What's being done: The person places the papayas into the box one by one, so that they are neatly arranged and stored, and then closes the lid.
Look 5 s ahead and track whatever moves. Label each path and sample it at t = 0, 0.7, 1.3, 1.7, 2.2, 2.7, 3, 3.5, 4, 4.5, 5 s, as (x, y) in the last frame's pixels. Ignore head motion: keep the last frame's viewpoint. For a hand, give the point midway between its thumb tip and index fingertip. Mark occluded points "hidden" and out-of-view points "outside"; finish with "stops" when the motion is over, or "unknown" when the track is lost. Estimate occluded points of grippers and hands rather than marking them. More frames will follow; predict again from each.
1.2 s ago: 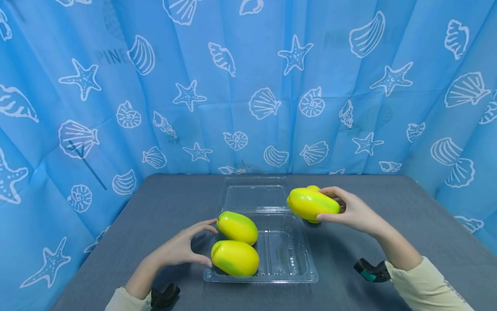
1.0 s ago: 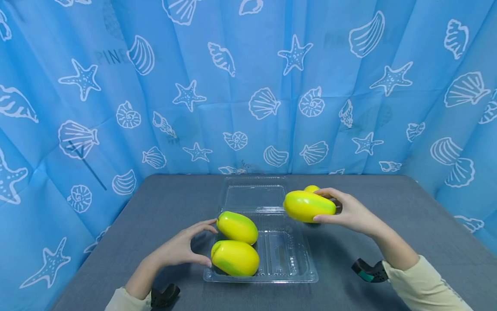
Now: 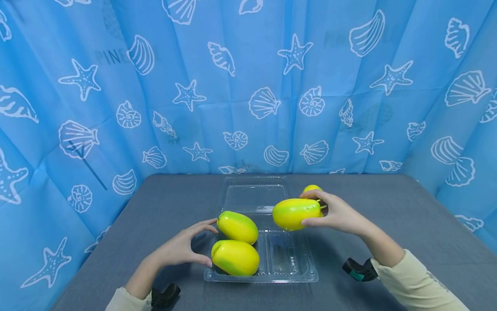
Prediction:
yellow-green papaya: (297, 214) (289, 216) (285, 219) (283, 221) (282, 223) (280, 225) (280, 225) (279, 227) stops
right hand: (307, 210) (297, 213) (291, 214) (286, 215) (282, 217) (278, 219) (277, 220) (275, 223) (269, 222) stops

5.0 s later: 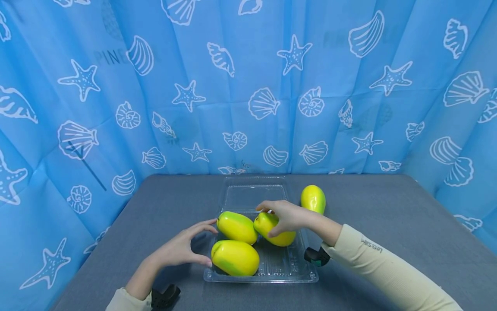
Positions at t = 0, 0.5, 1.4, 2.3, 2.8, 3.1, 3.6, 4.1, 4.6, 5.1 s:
right hand: (267, 223) (267, 223) (287, 204) (314, 202) (316, 208) (319, 207) (321, 203) (321, 201) (323, 199) (324, 197)

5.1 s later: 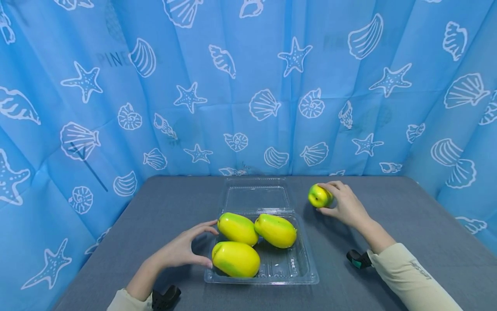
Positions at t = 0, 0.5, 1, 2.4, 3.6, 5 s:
yellow-green papaya: (320, 196) (318, 193) (317, 195) (312, 196) (306, 205) (293, 234)
right hand: (325, 197) (323, 196) (321, 196) (317, 197) (312, 204) (295, 231)

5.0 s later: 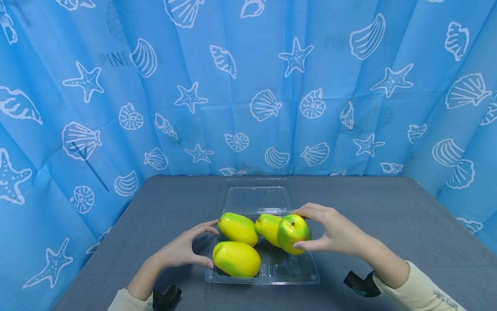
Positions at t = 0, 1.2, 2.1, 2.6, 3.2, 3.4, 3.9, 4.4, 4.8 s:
yellow-green papaya: (294, 234) (287, 252) (286, 257) (284, 258) stops
right hand: (296, 231) (286, 248) (284, 253) (280, 251) (277, 253) (275, 254) (272, 255) (273, 251) (288, 223)

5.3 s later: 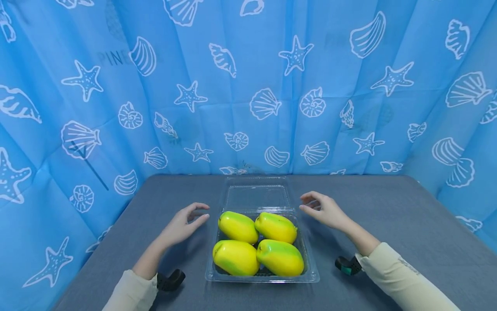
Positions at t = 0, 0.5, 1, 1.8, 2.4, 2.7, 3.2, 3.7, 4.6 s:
clear plastic box's hinged lid: (257, 195) (257, 195) (257, 194) (257, 189) (257, 183) (257, 180) stops
left hand: (214, 213) (223, 204) (224, 202) (223, 199) (223, 194) stops
right hand: (306, 204) (302, 200) (299, 198) (299, 195) (300, 194) (301, 194) (303, 191) stops

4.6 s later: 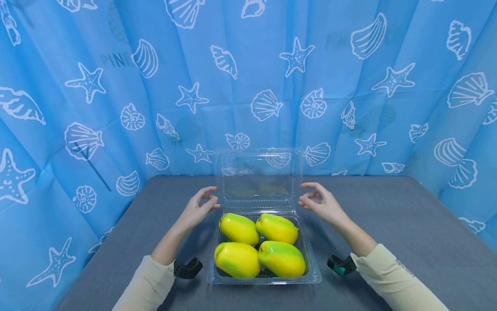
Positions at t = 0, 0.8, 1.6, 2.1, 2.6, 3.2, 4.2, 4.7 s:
clear plastic box's hinged lid: (259, 178) (259, 179) (260, 185) (261, 190) (261, 195) (262, 204) (262, 220) (264, 225)
left hand: (221, 193) (221, 196) (218, 198) (217, 198) (217, 200) (216, 206) (217, 222) (219, 227)
right hand: (306, 193) (308, 193) (312, 193) (312, 197) (312, 199) (314, 208) (319, 227) (318, 231)

